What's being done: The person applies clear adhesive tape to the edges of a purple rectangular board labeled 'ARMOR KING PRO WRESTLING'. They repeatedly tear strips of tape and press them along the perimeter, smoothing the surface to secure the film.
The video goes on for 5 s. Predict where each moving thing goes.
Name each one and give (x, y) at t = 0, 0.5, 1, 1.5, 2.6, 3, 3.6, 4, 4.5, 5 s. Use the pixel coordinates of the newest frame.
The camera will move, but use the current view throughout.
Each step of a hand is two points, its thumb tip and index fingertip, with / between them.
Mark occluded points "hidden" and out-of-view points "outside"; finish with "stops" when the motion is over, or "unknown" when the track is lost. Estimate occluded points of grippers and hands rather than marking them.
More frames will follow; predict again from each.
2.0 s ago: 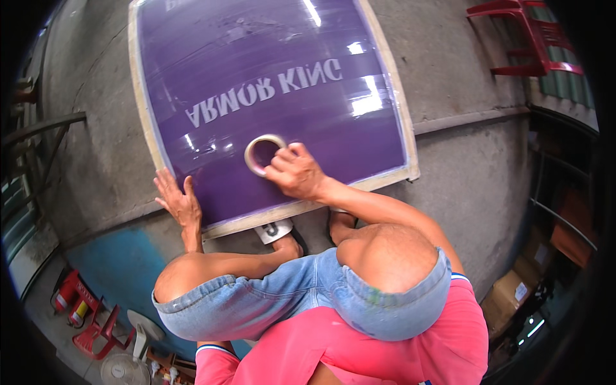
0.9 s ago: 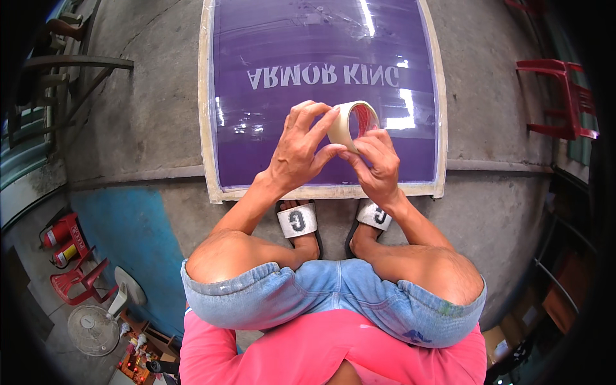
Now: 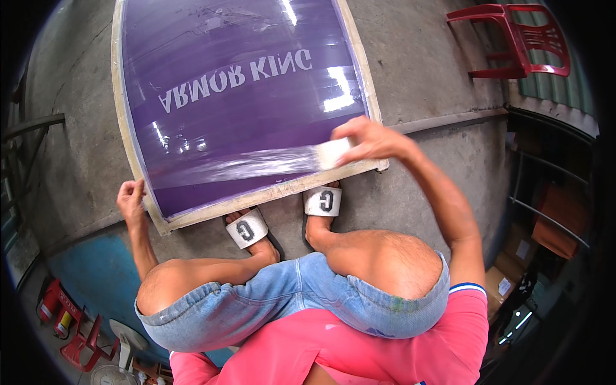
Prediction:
roll of clear tape: (334, 153) (374, 180) (430, 222) (494, 277) (330, 85) stops
strip of clear tape: (236, 166) (249, 155) (265, 149) (257, 351) (237, 339) (145, 233) (81, 256) (96, 257) (95, 263) (99, 252)
left hand: (142, 178)/(140, 185) (138, 191)/(136, 198) (128, 189)/(127, 196) (74, 238)/(77, 239) (73, 237)/(77, 234) (86, 205)/(87, 202) unknown
right hand: (336, 167)/(335, 150) (401, 113)/(412, 111) (391, 112)/(411, 111) (464, 354)/(451, 346) (402, 312)/(403, 285) (441, 177)/(442, 151) (235, 252)/(202, 228) (258, 251)/(223, 236) (248, 243)/(241, 245) (247, 229)/(238, 233)

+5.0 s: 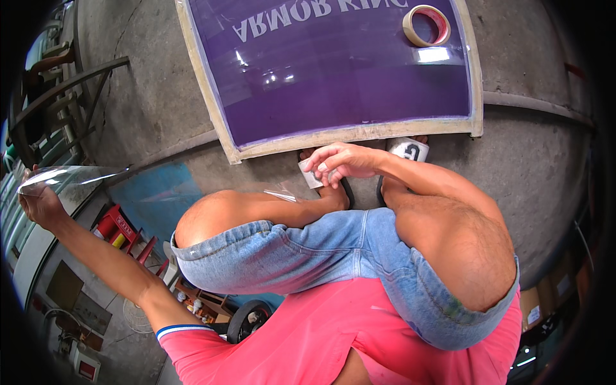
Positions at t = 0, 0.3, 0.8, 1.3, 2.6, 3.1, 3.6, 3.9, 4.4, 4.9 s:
strip of clear tape: (154, 183) (159, 185) (161, 186) (163, 187) (175, 180) (237, 97) (256, 126) (294, 52) (316, 68) (325, 63)
left hand: (22, 188)/(24, 176) (28, 184)/(31, 174) (28, 186)/(30, 175) (26, 186)/(29, 174) (43, 173)/(45, 169) (53, 190)/(69, 176) (104, 112)/(115, 71) (111, 151)/(127, 119) (142, 131)/(136, 111) (177, 131)/(166, 115)
right hand: (321, 169)/(310, 172) (324, 153)/(315, 165) (322, 157)/(319, 169) (323, 163)/(315, 170) (328, 133)/(310, 123) (390, 35)/(366, 18) outside (535, 68)/(521, 7) (486, 52)/(488, 41) (498, 60)/(500, 59)

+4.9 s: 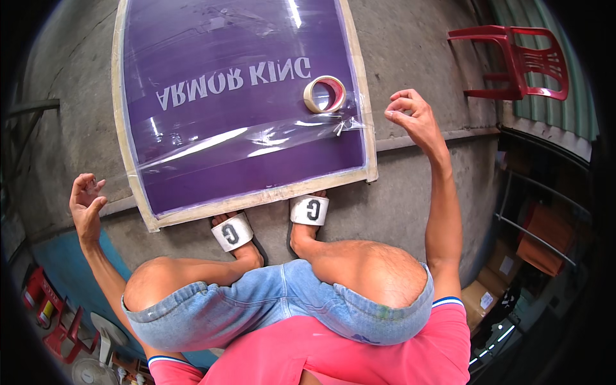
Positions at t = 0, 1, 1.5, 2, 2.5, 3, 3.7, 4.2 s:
strip of clear tape: (236, 138) (237, 169) (249, 148) (251, 145) (249, 162) (229, 160) (234, 157) (245, 150)
left hand: (102, 195)/(92, 176) (109, 220)/(116, 217) (97, 197)/(99, 194) (97, 179)/(99, 174) (132, 191)/(131, 192) (133, 180)/(133, 183) (135, 177)/(135, 178) (139, 182)/(116, 184)
right hand: (389, 114)/(391, 113) (398, 119)/(400, 119) (393, 126)/(396, 127) (385, 128)/(386, 130) (370, 131)/(374, 135) (357, 125)/(363, 132) (357, 124)/(365, 132) (351, 127)/(358, 132)

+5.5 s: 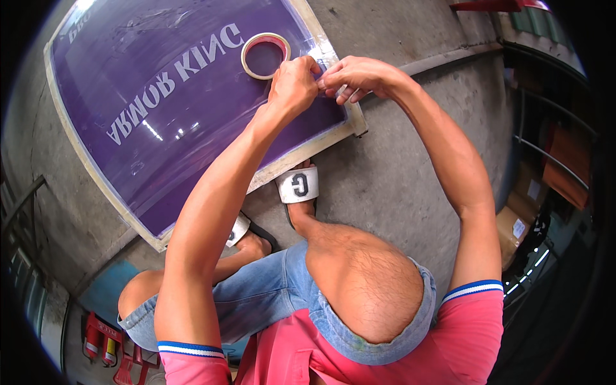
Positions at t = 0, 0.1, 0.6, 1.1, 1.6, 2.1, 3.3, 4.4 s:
left hand: (317, 81)/(312, 72) (321, 83)/(316, 77) (330, 84)/(326, 82) (332, 86)/(330, 86) (336, 83)/(331, 86) (340, 82)/(331, 87) (342, 76)/(338, 85) (339, 69)/(338, 80)
right hand: (322, 83)/(325, 89) (324, 81)/(326, 87) (361, 57)/(356, 61) (357, 77)/(343, 73) (354, 81)/(338, 75) (365, 77)/(346, 74) (355, 72)/(341, 66) (352, 68)/(339, 58)

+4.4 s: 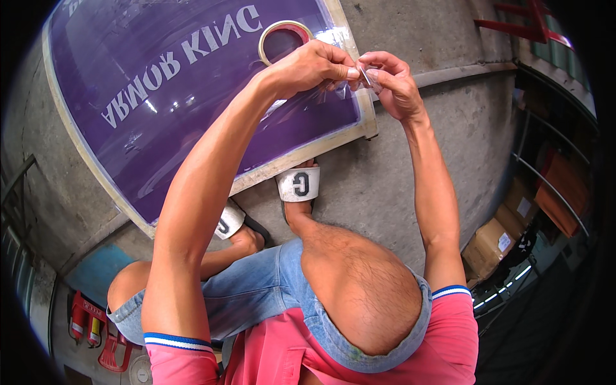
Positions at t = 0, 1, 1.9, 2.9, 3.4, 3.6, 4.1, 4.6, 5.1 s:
strip of clear tape: (207, 135) (204, 136) (205, 135) (204, 135) (202, 134) (206, 133) (203, 122) stops
left hand: (361, 72)/(357, 83) (360, 76)/(351, 86) (359, 74)/(352, 83) (361, 84)/(354, 89) (361, 85)/(354, 86) (359, 89)/(352, 89) (354, 83)/(349, 86) stops
right hand: (374, 72)/(361, 59) (369, 71)/(363, 72) (381, 82)/(365, 65) (371, 79)/(366, 60) (395, 62)/(379, 44) (421, 35)/(412, 25) (389, 61)/(348, 78) (394, 57)/(369, 59) (384, 61)/(363, 70)

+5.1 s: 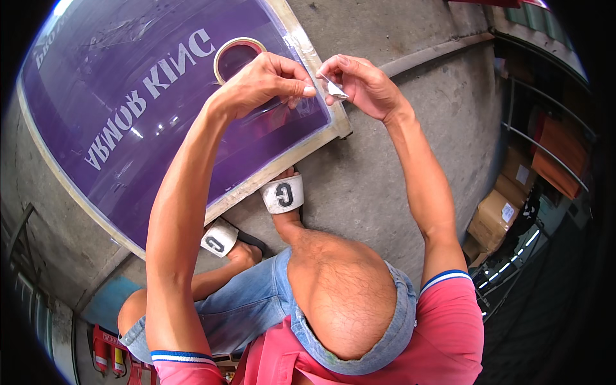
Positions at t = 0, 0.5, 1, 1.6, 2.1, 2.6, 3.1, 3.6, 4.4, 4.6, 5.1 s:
roll of clear tape: (240, 61) (240, 61) (240, 61) (240, 61) (240, 61) (240, 61) (240, 61) (240, 61) (240, 61) (240, 61) (166, 167)
strip of clear tape: (173, 157) (176, 159) (175, 162) (189, 161) (187, 154) (294, 117) (199, 160) (203, 143) stops
left hand: (314, 92)/(309, 95) (319, 92)/(312, 94) (320, 93)/(313, 96) (312, 90)/(309, 85) (315, 79)/(300, 46) (279, 110)/(263, 93) (116, 232)/(109, 231) (120, 222)/(117, 219) (118, 224)/(117, 220) (113, 230)/(116, 222) (112, 229)/(115, 228)
right hand: (341, 59)/(322, 72) (337, 67)/(340, 75) (354, 75)/(354, 74) (343, 80)/(345, 77) (347, 77)/(353, 83) (353, 69)/(361, 71) (337, 67)/(345, 67) (325, 65)/(332, 64) (327, 61)/(343, 61) (366, 39)/(371, 42) (184, 183)/(183, 183)

